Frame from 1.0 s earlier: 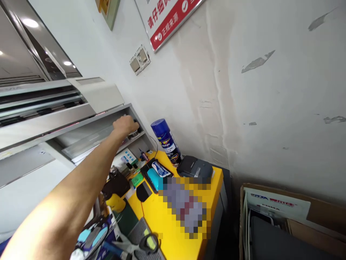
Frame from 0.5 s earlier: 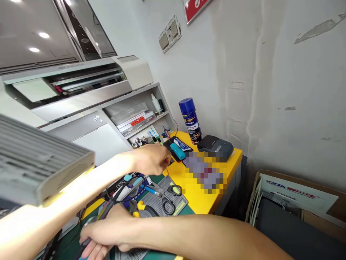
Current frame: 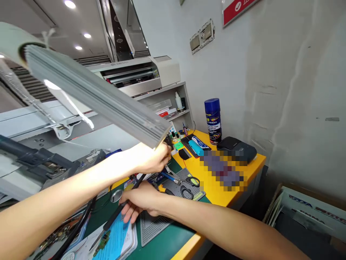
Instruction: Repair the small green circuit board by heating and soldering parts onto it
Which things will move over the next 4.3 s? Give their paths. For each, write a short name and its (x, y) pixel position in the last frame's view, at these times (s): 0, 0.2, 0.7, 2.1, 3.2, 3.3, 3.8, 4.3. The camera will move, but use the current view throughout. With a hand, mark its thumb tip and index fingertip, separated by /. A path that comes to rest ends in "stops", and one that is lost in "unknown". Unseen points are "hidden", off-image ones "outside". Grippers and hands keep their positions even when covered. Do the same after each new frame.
gray and black soldering iron: (123, 203) (124, 208) (125, 210) (123, 196) (127, 195) (127, 196) (126, 195) (125, 197)
left hand: (170, 162)/(170, 153) (148, 166)/(148, 158) (157, 172)/(156, 167) outside outside outside outside outside
right hand: (115, 201)/(117, 208) (111, 207)/(114, 214) (107, 218)/(116, 223) (117, 196)/(123, 197) (123, 195)/(128, 202) (123, 195)/(128, 202) (123, 195)/(125, 200) (118, 199)/(125, 208)

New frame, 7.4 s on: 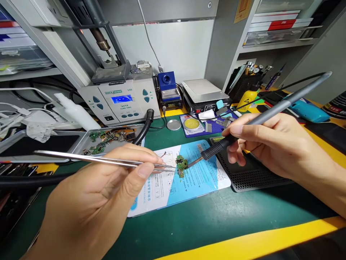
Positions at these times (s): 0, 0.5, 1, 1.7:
gray and black soldering iron: (241, 132) (234, 134) (231, 135) (230, 135)
long metal tweezers: (108, 162) (104, 163) (101, 164) (101, 163)
right hand: (227, 129)/(230, 136) (223, 133)/(225, 143) (219, 133)/(225, 148) (218, 132)/(222, 144)

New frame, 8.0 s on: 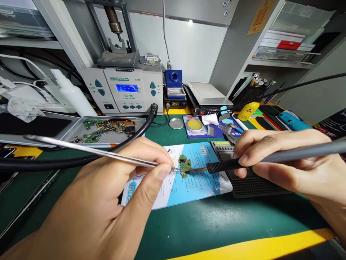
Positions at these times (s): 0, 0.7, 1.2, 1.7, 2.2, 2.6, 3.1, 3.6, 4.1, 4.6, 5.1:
gray and black soldering iron: (256, 160) (247, 145) (248, 145) (248, 145) (248, 145) (248, 145) (244, 138) (238, 113) (227, 119) (221, 123) (219, 125)
long metal tweezers: hidden (116, 153) (117, 153) (115, 152) (116, 152) (116, 152) (124, 152) (134, 151) (126, 153) (113, 151) (108, 151)
right hand: (245, 164)/(244, 171) (245, 156)/(240, 151) (245, 153)/(240, 149) (244, 154)/(238, 149) (244, 155)/(238, 149) (245, 154)/(239, 149) (244, 139)/(234, 137) (228, 106)/(240, 118) (211, 113)/(229, 136) (202, 116)/(225, 140) (205, 124)/(215, 136)

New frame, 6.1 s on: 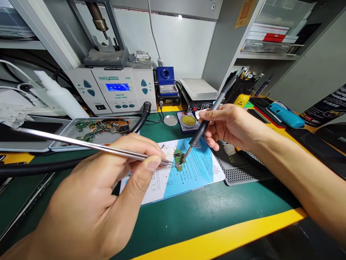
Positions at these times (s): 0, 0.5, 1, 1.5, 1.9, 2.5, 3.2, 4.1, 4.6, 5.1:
gray and black soldering iron: (209, 117) (209, 117) (209, 116) (209, 116) (208, 117) (208, 117) (208, 114) (216, 118) (215, 117) (213, 117)
left hand: (151, 158)/(162, 160) (151, 162)/(162, 160) (150, 161)/(162, 161) (150, 162)/(162, 161) (150, 162)/(163, 160) (151, 162)/(166, 161) stops
right hand: (198, 117)/(204, 126) (198, 118)/(204, 126) (198, 118)/(203, 126) (198, 118)/(203, 126) (197, 119)/(201, 127) (197, 119)/(202, 127) (196, 114)/(203, 126) (211, 123)/(208, 121) (208, 125)/(205, 122) (206, 124)/(203, 121)

